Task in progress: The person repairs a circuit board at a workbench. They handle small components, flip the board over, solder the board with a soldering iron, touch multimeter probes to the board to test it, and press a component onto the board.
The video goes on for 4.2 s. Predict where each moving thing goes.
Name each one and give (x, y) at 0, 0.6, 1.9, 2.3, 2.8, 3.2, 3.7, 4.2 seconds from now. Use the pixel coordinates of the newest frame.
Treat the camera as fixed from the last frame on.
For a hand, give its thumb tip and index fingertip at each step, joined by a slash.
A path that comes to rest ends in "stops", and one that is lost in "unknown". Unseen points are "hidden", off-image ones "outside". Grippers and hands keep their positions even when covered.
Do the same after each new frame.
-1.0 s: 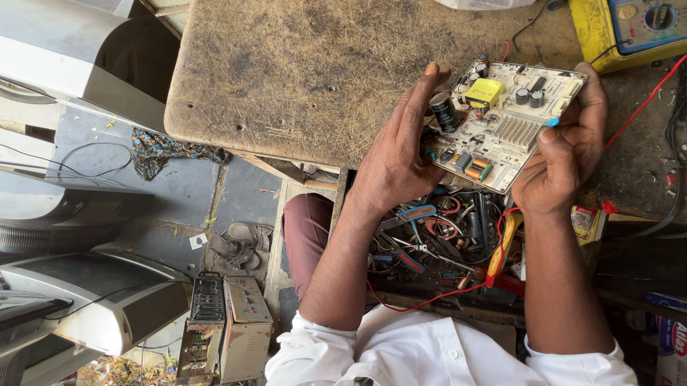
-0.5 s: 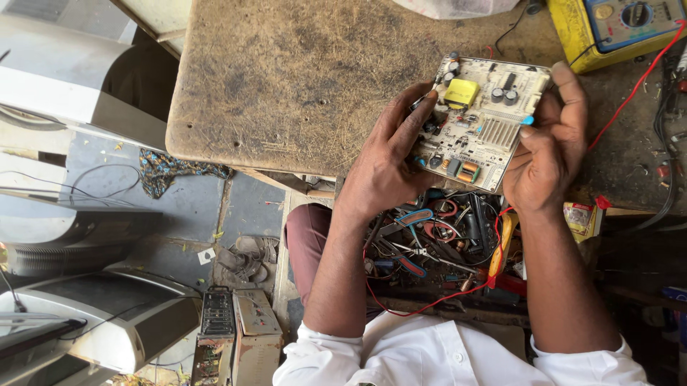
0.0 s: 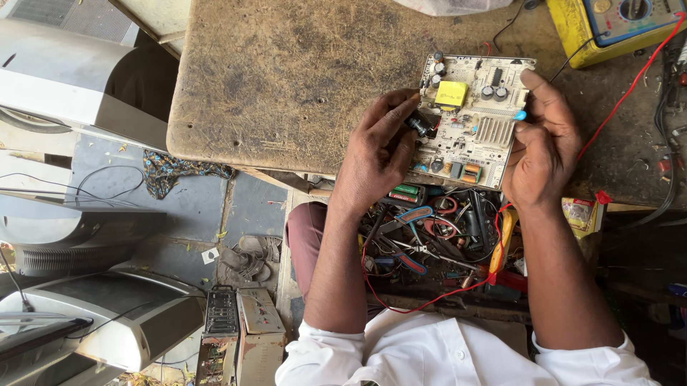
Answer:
left hand: (406, 136)/(417, 97) (422, 127)/(415, 103) (431, 146)/(409, 99) (432, 153)/(417, 125) (426, 144)/(414, 122) (426, 145)/(416, 124) (426, 144)/(412, 124) (425, 147)/(411, 128)
right hand: (523, 130)/(527, 75) (519, 129)/(521, 74) (439, 149)/(474, 102) (438, 146)/(480, 100) (436, 142)/(477, 102) (434, 145)/(477, 103) stops

